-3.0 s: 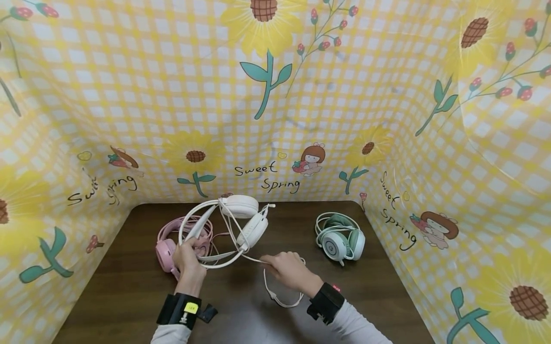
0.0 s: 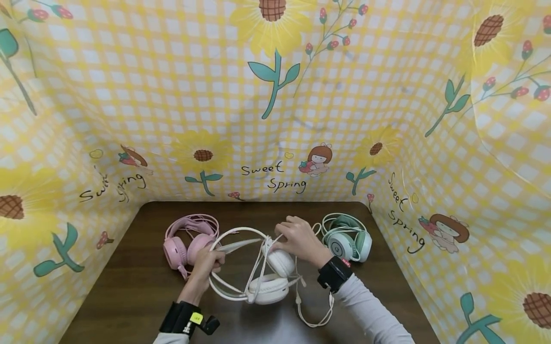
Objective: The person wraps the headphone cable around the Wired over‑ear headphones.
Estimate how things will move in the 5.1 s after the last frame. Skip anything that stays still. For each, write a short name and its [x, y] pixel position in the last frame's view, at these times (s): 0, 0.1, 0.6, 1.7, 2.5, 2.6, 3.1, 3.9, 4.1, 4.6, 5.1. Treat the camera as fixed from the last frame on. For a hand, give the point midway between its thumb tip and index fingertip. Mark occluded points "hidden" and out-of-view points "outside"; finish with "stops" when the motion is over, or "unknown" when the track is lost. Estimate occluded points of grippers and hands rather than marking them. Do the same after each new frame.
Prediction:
white over-ear headphones: [255, 268] [256, 271] [258, 281] [253, 259] [248, 226] [246, 225] [241, 221] [225, 228] [221, 229] [219, 232] [220, 235]
left hand: [214, 257] [216, 258] [217, 263] [216, 252] [211, 231] [211, 231] [204, 234] [188, 239] [185, 240] [181, 243] [182, 246]
right hand: [265, 242] [263, 240] [266, 236] [264, 231] [251, 244] [251, 245] [249, 256] [246, 267] [249, 266] [263, 257] [275, 244]

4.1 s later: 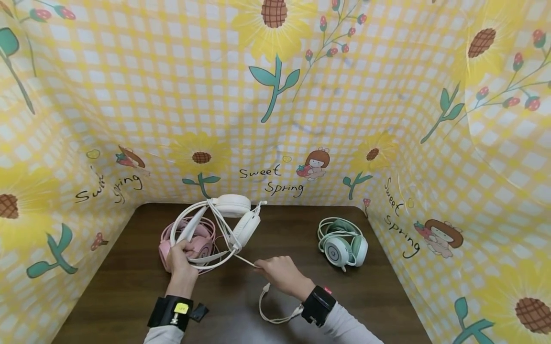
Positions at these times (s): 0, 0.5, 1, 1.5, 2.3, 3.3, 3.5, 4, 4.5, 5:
white over-ear headphones: [219, 231] [216, 234] [218, 237] [236, 252] [249, 271] [253, 296] [254, 294] [252, 287] [251, 280] [252, 261]
left hand: [182, 242] [178, 245] [179, 248] [198, 250] [210, 264] [212, 274] [211, 273] [207, 270] [208, 268] [212, 255]
right hand: [247, 269] [260, 260] [272, 247] [270, 249] [266, 253] [266, 252] [267, 251] [275, 239] [282, 237] [282, 245]

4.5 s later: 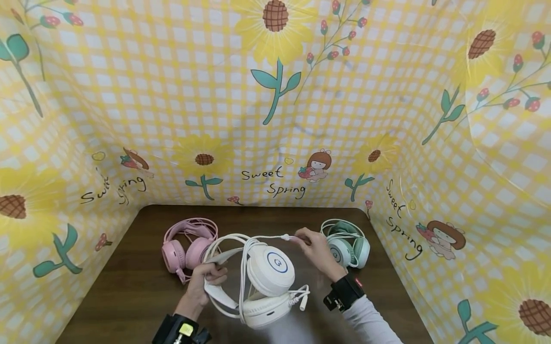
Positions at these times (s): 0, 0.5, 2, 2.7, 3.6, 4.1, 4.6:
white over-ear headphones: [253, 281] [254, 261] [242, 230] [247, 244] [255, 262] [258, 281] [269, 257]
left hand: [210, 268] [214, 255] [204, 244] [207, 255] [222, 262] [225, 274] [214, 272]
right hand: [284, 238] [283, 246] [261, 274] [259, 271] [256, 270] [262, 299] [263, 273]

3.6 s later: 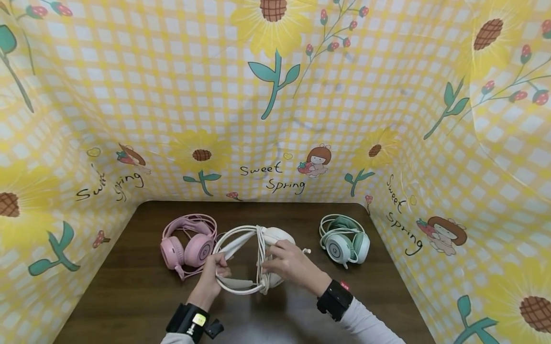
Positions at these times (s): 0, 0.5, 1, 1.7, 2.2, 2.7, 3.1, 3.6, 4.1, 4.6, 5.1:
white over-ear headphones: [254, 259] [257, 277] [268, 254] [279, 234] [274, 235] stops
pink over-ear headphones: [189, 242] [189, 242] [189, 242] [189, 242] [189, 242] [189, 242] [189, 242] [190, 241] [192, 246] [189, 243] [199, 246]
left hand: [221, 259] [223, 271] [213, 269] [205, 291] [205, 292] [155, 269] [153, 246] [156, 240] [166, 239] [172, 243] [190, 250]
right hand: [255, 268] [261, 296] [262, 269] [260, 234] [257, 235] [255, 234] [252, 258] [258, 277] [256, 278] [218, 255] [208, 260]

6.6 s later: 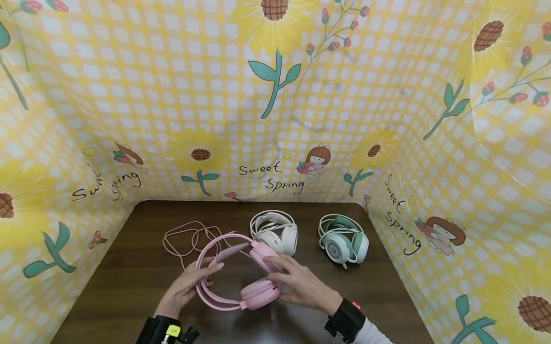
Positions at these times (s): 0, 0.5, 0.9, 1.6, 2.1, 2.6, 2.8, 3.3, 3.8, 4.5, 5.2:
pink over-ear headphones: [239, 271] [239, 276] [237, 269] [235, 279] [215, 276] [223, 277] [227, 277] [235, 279] [238, 283] [245, 276] [256, 268]
left hand: [213, 262] [211, 272] [204, 266] [196, 265] [178, 269] [186, 271] [192, 270] [204, 270] [205, 271] [214, 264] [216, 255]
right hand: [264, 287] [263, 288] [264, 281] [256, 268] [267, 266] [268, 280] [264, 278] [254, 272] [255, 262] [252, 244] [274, 229]

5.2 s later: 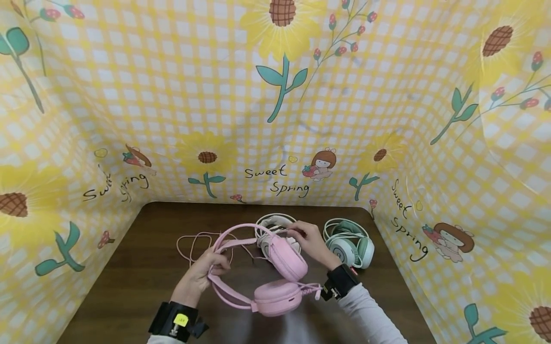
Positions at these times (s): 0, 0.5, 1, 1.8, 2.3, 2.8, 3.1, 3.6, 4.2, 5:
pink over-ear headphones: [261, 270] [274, 247] [273, 226] [259, 226] [249, 230] [249, 237] [248, 240] [246, 241] [251, 247] [256, 256]
left hand: [221, 257] [233, 238] [232, 223] [222, 225] [215, 231] [214, 237] [214, 241] [211, 242] [215, 244] [218, 249]

